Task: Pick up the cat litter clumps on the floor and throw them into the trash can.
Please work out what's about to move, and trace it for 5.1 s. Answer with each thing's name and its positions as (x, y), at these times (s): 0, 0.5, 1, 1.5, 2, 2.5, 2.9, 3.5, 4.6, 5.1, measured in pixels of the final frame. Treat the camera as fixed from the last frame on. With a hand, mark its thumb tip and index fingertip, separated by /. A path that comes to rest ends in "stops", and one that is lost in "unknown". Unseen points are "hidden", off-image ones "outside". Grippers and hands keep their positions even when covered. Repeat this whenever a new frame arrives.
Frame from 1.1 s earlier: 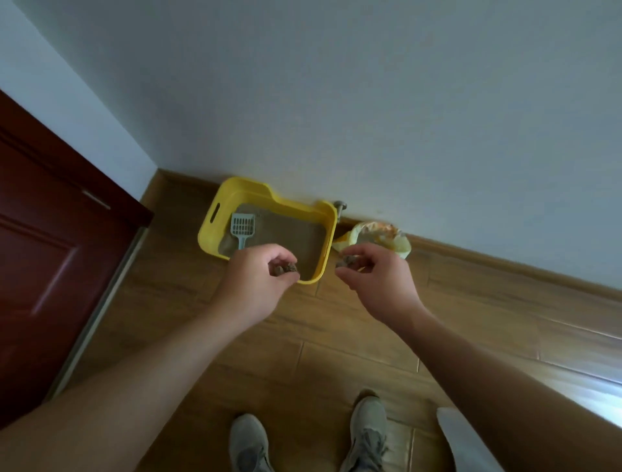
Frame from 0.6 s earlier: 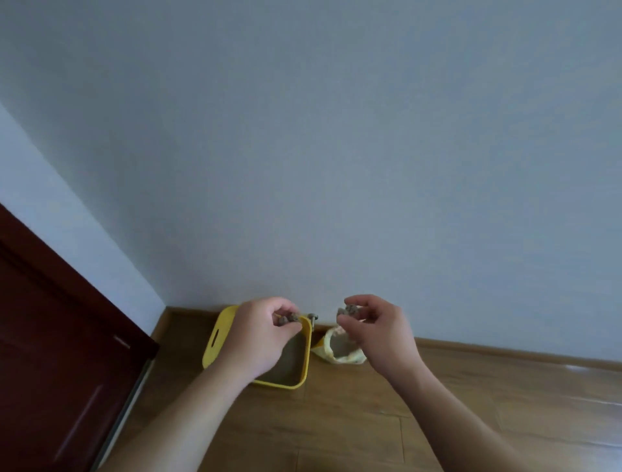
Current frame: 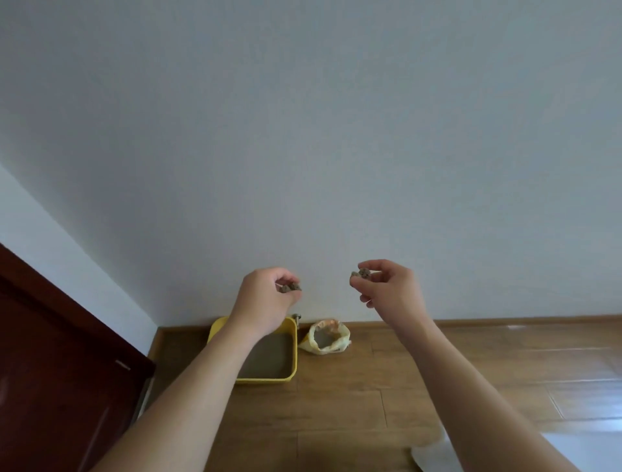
gray cat litter clump: (289, 287) (389, 259) (461, 224) (501, 200) (596, 228) outside outside outside outside outside
gray cat litter clump: (362, 274) (466, 268) (552, 240) (591, 231) outside outside outside outside outside outside
left hand: (299, 287)/(299, 278) (398, 261)/(397, 253) (467, 229)/(470, 223) (505, 207)/(511, 200) (598, 234)/(610, 230) outside outside outside outside outside
right hand: (352, 276)/(358, 265) (456, 271)/(459, 262) (542, 239)/(546, 234) (578, 229)/(586, 226) outside outside outside outside outside outside

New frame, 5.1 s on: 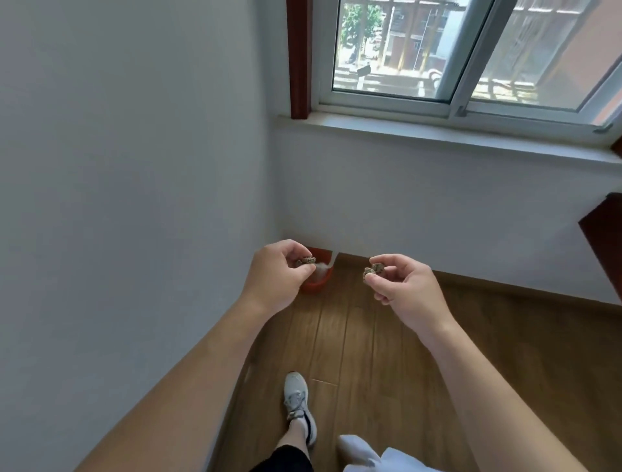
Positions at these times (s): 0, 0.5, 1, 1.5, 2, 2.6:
gray cat litter clump: (305, 261) (305, 169) (308, 163) (311, 205) (311, 251) hidden
gray cat litter clump: (374, 270) (352, 175) (345, 161) (334, 202) (325, 246) hidden
left hand: (313, 265)/(313, 261) (312, 173)/(311, 169) (314, 166)/(313, 163) (314, 207)/(314, 205) (313, 252)/(315, 250) (312, 263)/(308, 253)
right hand: (366, 274)/(369, 260) (347, 177)/(349, 170) (341, 163)/(340, 159) (332, 204)/(331, 201) (320, 247)/(321, 245) (323, 257)/(323, 253)

